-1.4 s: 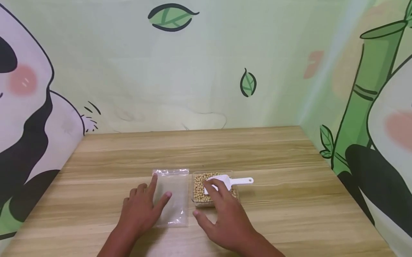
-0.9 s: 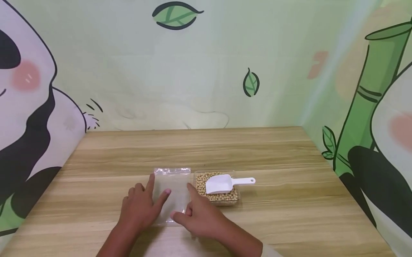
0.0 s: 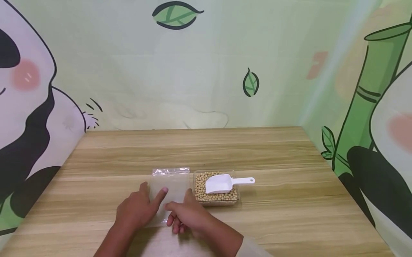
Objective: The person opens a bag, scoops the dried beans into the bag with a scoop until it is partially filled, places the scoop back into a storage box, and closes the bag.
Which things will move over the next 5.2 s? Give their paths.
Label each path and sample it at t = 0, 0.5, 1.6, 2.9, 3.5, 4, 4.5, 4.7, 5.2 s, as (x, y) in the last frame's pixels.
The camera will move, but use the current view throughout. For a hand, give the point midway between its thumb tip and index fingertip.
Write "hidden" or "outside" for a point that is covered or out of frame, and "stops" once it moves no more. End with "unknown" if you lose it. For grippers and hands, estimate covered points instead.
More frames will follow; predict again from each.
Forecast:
clear plastic zip bag: (171, 196) (169, 196) (162, 202) (163, 192) (180, 195) (197, 208) (210, 212) (211, 212) (211, 215)
left hand: (158, 182) (159, 189) (150, 189) (155, 180) (169, 183) (185, 190) (196, 193) (194, 191) (200, 189)
right hand: (179, 191) (179, 193) (169, 198) (177, 189) (191, 192) (201, 206) (214, 207) (217, 212) (216, 218)

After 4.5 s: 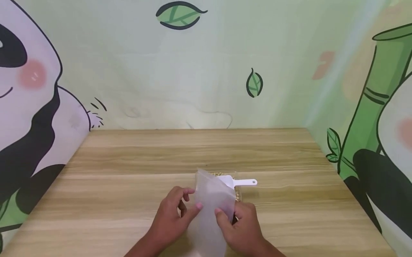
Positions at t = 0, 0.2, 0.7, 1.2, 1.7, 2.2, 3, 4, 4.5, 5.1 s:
clear plastic zip bag: (210, 213) (212, 213) (211, 216) (213, 215) (214, 214) (214, 217) (217, 225) (218, 223) (218, 223) (218, 216)
left hand: (197, 193) (195, 192) (200, 190) (205, 187) (208, 188) (211, 193) (220, 202) (215, 205) (214, 205) (200, 197)
right hand: (215, 208) (218, 213) (216, 219) (217, 219) (218, 219) (223, 209) (225, 211) (224, 215) (226, 213) (241, 205)

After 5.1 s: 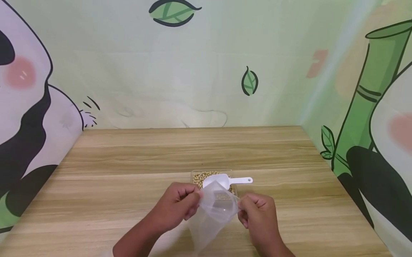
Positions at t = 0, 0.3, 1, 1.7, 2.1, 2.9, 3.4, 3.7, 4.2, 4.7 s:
clear plastic zip bag: (213, 215) (214, 215) (212, 214) (211, 212) (209, 209) (208, 206) (207, 208) (206, 204) (205, 200) (203, 195)
left hand: (196, 196) (192, 196) (203, 201) (207, 200) (214, 194) (209, 199) (208, 201) (205, 196) (203, 194) (195, 188)
right hand: (236, 204) (237, 203) (220, 201) (211, 208) (216, 202) (213, 196) (210, 199) (212, 192) (218, 184) (218, 185)

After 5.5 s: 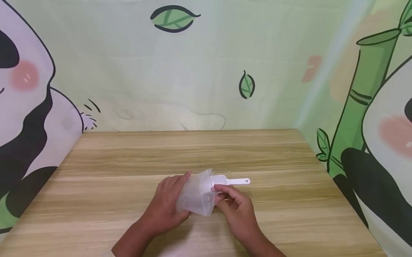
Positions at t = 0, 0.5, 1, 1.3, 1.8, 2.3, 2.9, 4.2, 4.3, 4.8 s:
clear plastic zip bag: (196, 195) (193, 192) (193, 193) (192, 193) (193, 195) (192, 193) (188, 188) stops
white plastic scoop: (223, 181) (223, 181) (223, 181) (223, 181) (223, 181) (223, 181) (223, 181) (226, 180) (227, 178) (232, 178)
left hand: (190, 187) (187, 185) (188, 186) (187, 187) (192, 191) (186, 185) (183, 182) stops
right hand: (211, 188) (205, 194) (203, 206) (207, 203) (206, 203) (202, 206) (246, 169) (240, 172) stops

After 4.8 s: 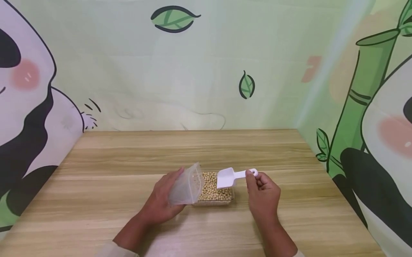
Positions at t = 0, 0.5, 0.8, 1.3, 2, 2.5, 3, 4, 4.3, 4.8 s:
white plastic scoop: (231, 177) (233, 178) (232, 179) (230, 179) (225, 182) (225, 181) (226, 180) (217, 178) stops
right hand: (242, 171) (239, 173) (238, 173) (239, 173) (236, 175) (239, 175) (241, 175) (235, 172) (233, 176) (232, 176)

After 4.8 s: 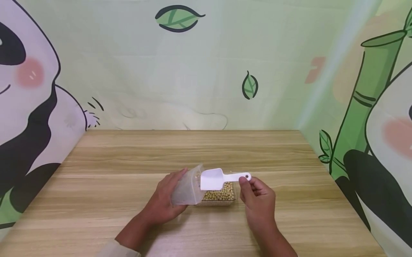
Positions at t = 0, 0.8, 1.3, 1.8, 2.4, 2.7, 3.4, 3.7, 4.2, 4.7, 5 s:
white plastic scoop: (219, 179) (237, 177) (231, 182) (231, 181) (230, 182) (229, 182) (229, 182) (230, 181) (231, 179) (230, 178) (223, 178)
right hand: (235, 176) (239, 175) (232, 180) (240, 176) (241, 176) (241, 177) (242, 176) (244, 176) (247, 175) (247, 173) (241, 173)

